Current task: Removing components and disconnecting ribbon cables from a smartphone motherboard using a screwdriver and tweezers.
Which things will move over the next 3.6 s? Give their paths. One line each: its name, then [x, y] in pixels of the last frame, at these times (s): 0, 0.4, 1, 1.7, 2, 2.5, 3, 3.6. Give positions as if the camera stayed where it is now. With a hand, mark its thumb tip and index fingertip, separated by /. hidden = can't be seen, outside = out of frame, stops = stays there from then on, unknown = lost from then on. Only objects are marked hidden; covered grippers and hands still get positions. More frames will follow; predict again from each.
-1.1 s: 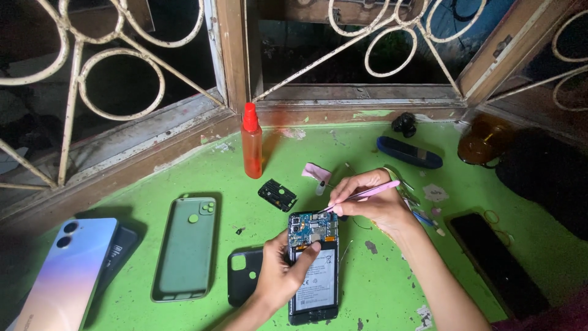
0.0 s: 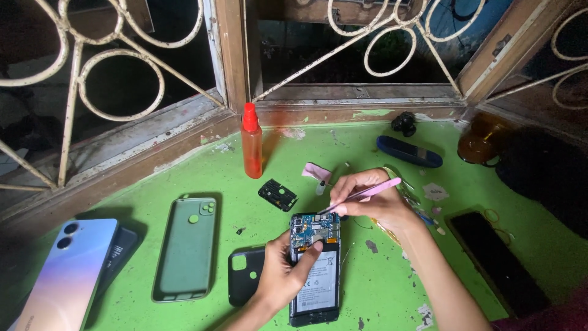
blue phone motherboard: [315, 230] [315, 228] [310, 225] [309, 223] [310, 217] [323, 194] [342, 177] [344, 173]
pink tweezers: [362, 195] [364, 187] [338, 213] [339, 208] [344, 203] [356, 182] [361, 174] [359, 176]
left hand: [321, 243]/[324, 236] [321, 240]/[325, 235] [317, 237]/[320, 228] [316, 237]/[319, 232] [317, 237]/[322, 224] [317, 234]/[319, 228] [318, 234]/[299, 220] [317, 233]/[319, 224]
right hand: [336, 212]/[338, 203] [346, 180]/[340, 191] [317, 221]/[311, 213] [319, 214]/[313, 205] [318, 207]/[315, 201] [333, 189]/[333, 184] [345, 177]/[338, 176] [348, 174]/[335, 168]

